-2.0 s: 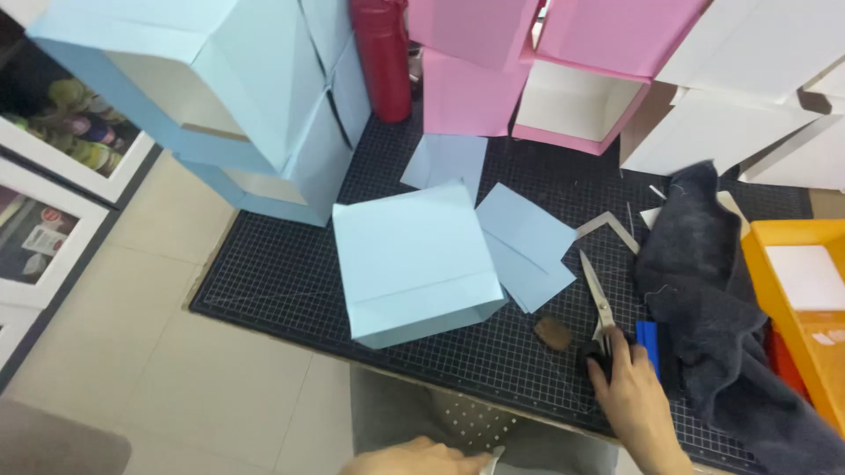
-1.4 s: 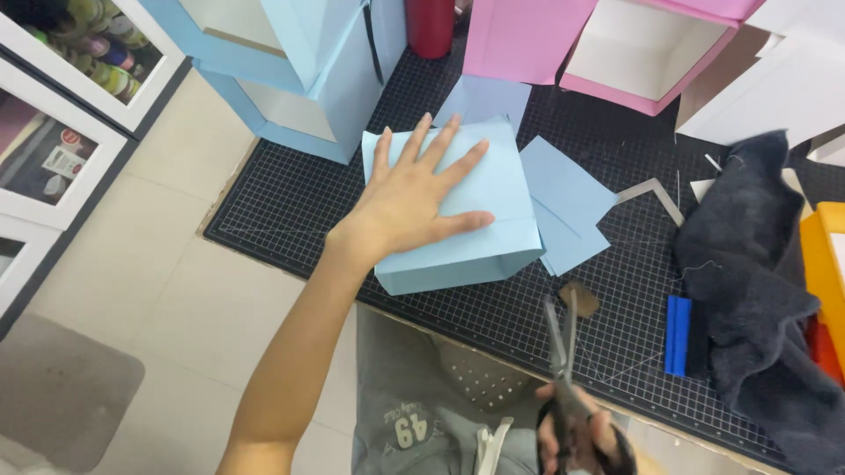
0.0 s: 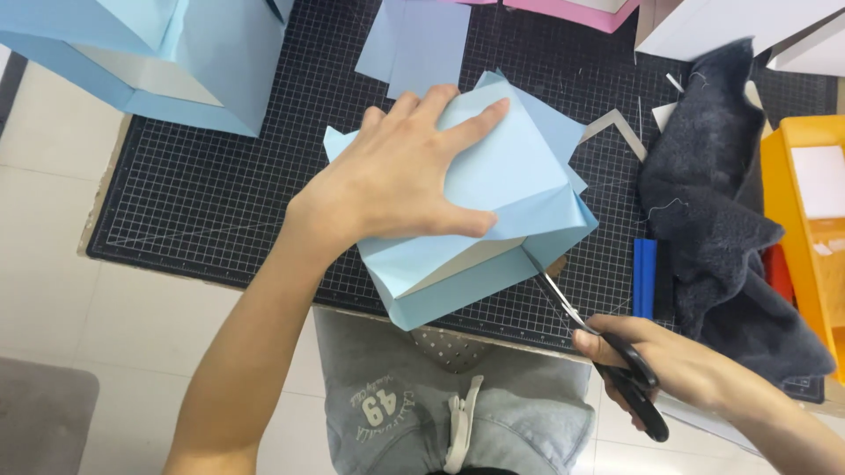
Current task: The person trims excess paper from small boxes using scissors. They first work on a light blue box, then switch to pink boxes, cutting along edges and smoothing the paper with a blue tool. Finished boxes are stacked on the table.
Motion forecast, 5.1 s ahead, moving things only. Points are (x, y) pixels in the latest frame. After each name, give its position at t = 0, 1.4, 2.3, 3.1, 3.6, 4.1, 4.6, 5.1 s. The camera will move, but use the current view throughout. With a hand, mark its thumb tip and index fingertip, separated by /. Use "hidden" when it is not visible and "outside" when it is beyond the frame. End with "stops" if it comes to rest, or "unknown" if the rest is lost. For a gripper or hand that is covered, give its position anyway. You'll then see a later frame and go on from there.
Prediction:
black-handled scissors: (581, 325) (582, 339) (466, 402) (437, 379) (433, 388) (539, 386) (580, 381) (558, 384)
light blue paper-covered box: (456, 211) (466, 206) (468, 208) (471, 199) (468, 205) (420, 156) (465, 230) (481, 208)
left hand: (491, 225)/(504, 104) (491, 229)/(511, 106) (500, 212)/(504, 93) (505, 192)/(500, 82) (496, 183)/(496, 76) (357, 234)/(328, 176) (533, 469)/(561, 421) (532, 289)/(594, 172)
right hand: (572, 334)/(602, 363) (560, 355)/(589, 376) (479, 420)/(448, 414) (424, 393)/(441, 423) (422, 422)/(444, 433) (581, 466)/(514, 410) (635, 397)/(561, 381) (579, 422)/(542, 417)

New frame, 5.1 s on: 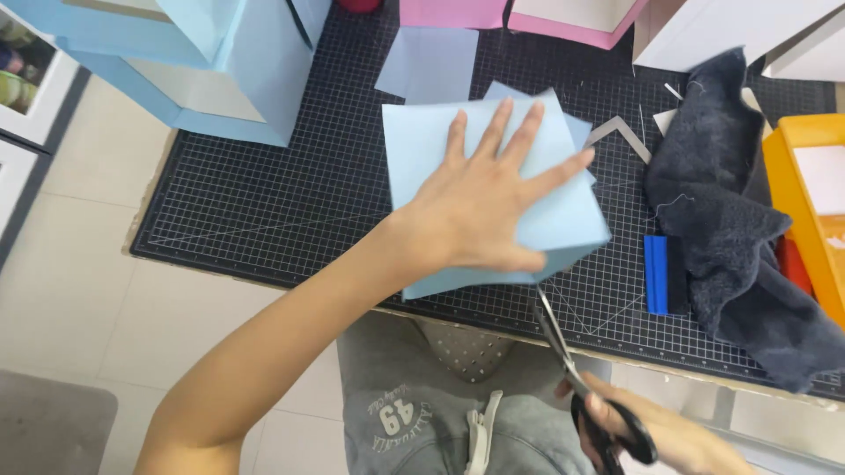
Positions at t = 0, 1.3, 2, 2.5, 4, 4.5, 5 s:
black-handled scissors: (570, 369) (597, 298) (512, 359) (453, 322) hidden (675, 354) (553, 360)
light blue paper-covered box: (488, 195) (488, 165) (492, 162) (496, 160) (524, 174) (491, 179) (427, 159)
left hand: (539, 268)/(591, 154) (540, 198)/(569, 87) (544, 192)/(570, 78) (549, 203)/(573, 87) (542, 143)/(582, 144) (365, 36)/outside (443, 213)/(488, 149)
right hand: (592, 403)/(556, 407) (583, 320)/(622, 339) (539, 380)/(506, 420) (463, 313)/(454, 379) unknown

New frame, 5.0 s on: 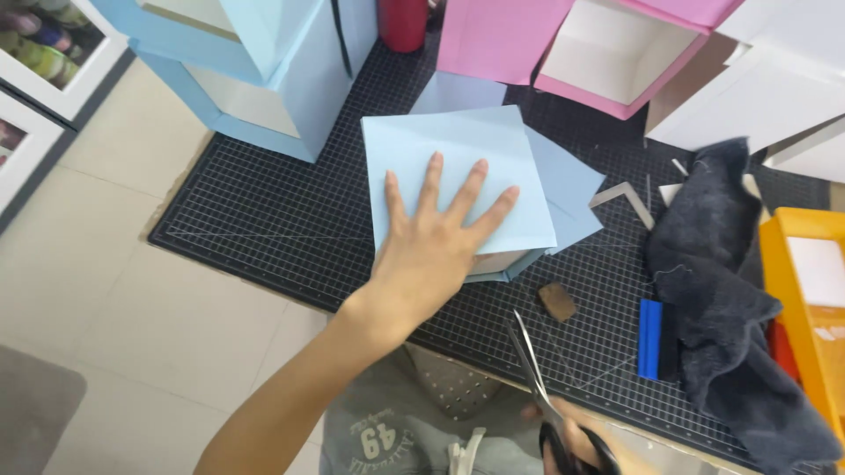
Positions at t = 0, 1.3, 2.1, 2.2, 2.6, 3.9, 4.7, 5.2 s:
black-handled scissors: (543, 398) (538, 326) (426, 338) (422, 331) (418, 327) (588, 386) (568, 370) (566, 357)
light blue paper-covered box: (457, 191) (458, 165) (460, 161) (462, 159) (460, 160) (492, 258) (470, 207) (470, 199)
left hand: (461, 242)/(512, 191) (494, 193)/(510, 141) (497, 191)/(510, 140) (498, 194)/(512, 141) (498, 169)/(507, 125) (588, 424)/(598, 385) (497, 254)/(504, 177) (493, 251)/(504, 171)
right hand: (552, 410)/(518, 419) (521, 358)/(532, 369) (442, 338)/(421, 377) (438, 329)/(420, 373) (404, 339)/(428, 373) (585, 411)/(548, 418) (558, 404)/(584, 422) (549, 385)/(569, 409)

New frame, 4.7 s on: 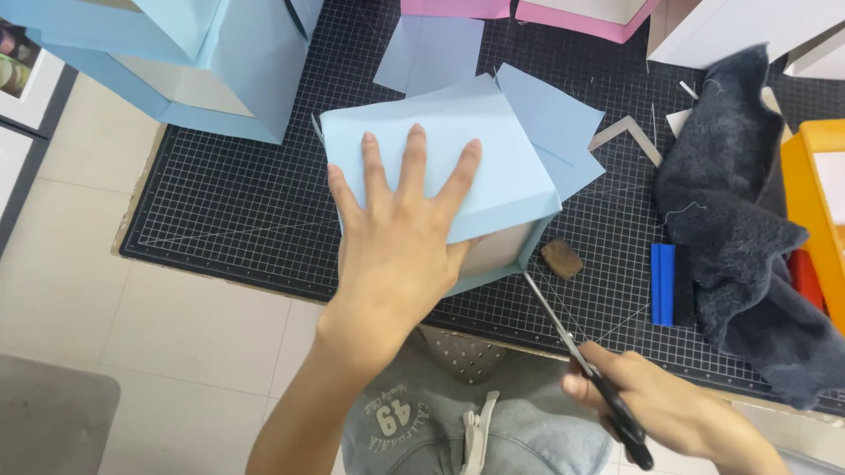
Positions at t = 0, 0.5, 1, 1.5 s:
black-handled scissors: (570, 344) (566, 333) (562, 335) (438, 379)
right hand: (562, 383)/(592, 397) (550, 366)/(574, 387) (551, 379)/(570, 387) (449, 388)/(435, 427)

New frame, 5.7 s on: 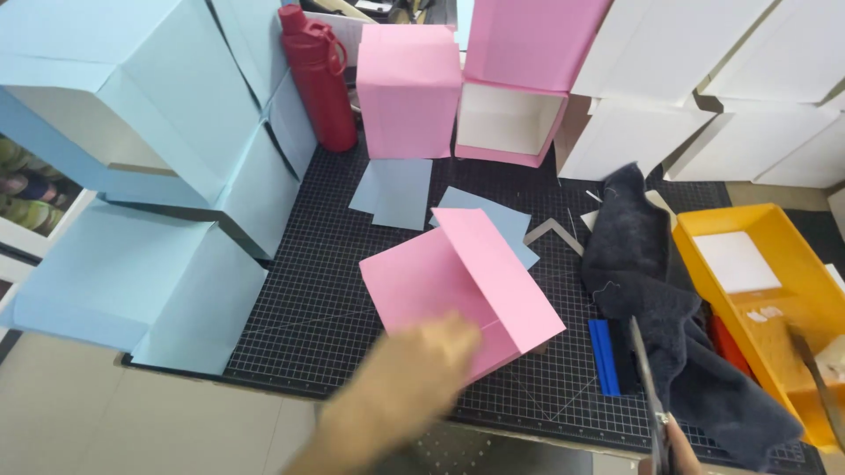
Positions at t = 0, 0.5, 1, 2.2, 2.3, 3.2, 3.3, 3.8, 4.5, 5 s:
black-handled scissors: hidden (621, 431) hidden (630, 396) (608, 372) (597, 357) (596, 357) (594, 356) (600, 358) (612, 358)
pink paper-covered box: (456, 297) (471, 305) (464, 305) stops
left hand: (471, 365)/(478, 364) (523, 315)/(541, 251) (521, 313)/(531, 245) (523, 314)/(525, 242) (524, 317)/(514, 236) (524, 318)/(535, 253) (525, 318)/(534, 251) (525, 319)/(534, 250) (526, 318)/(533, 251) (528, 316)/(527, 239)

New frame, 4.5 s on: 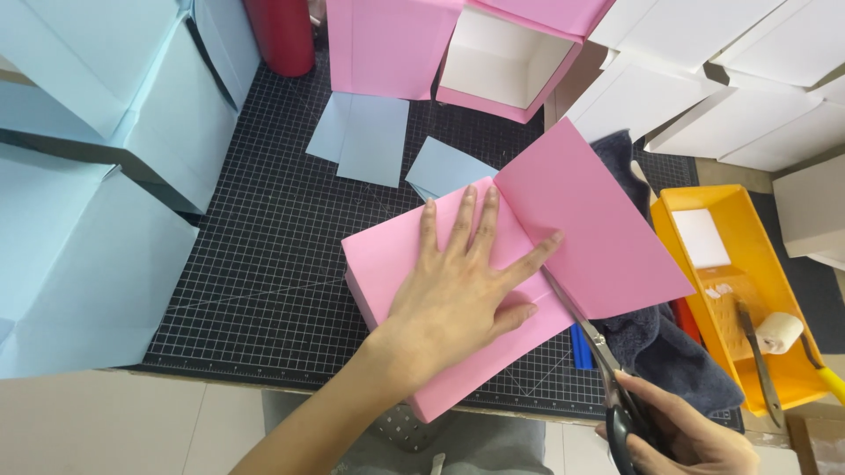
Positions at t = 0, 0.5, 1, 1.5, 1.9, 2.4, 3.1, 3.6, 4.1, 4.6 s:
black-handled scissors: (598, 343) (606, 341) (603, 335) (604, 332) (603, 331) (599, 333) (599, 331) (585, 305) (585, 304) (572, 272)
left hand: (539, 308)/(560, 232) (541, 305)/(555, 218) (540, 305)/(554, 216) (541, 307)/(557, 218) (545, 306)/(560, 216) (545, 307)/(562, 217) (543, 307)/(549, 206) (544, 312)/(532, 191) (546, 311)/(530, 188) (547, 312)/(504, 178)
right hand: (615, 439)/(616, 381) (652, 424)/(632, 371) (624, 428)/(626, 366) (626, 417)/(622, 356) (630, 417)/(626, 356) (627, 419)/(622, 359) (614, 416)/(612, 358) (602, 382)/(594, 320) (608, 380)/(600, 329) (590, 345)/(579, 286)

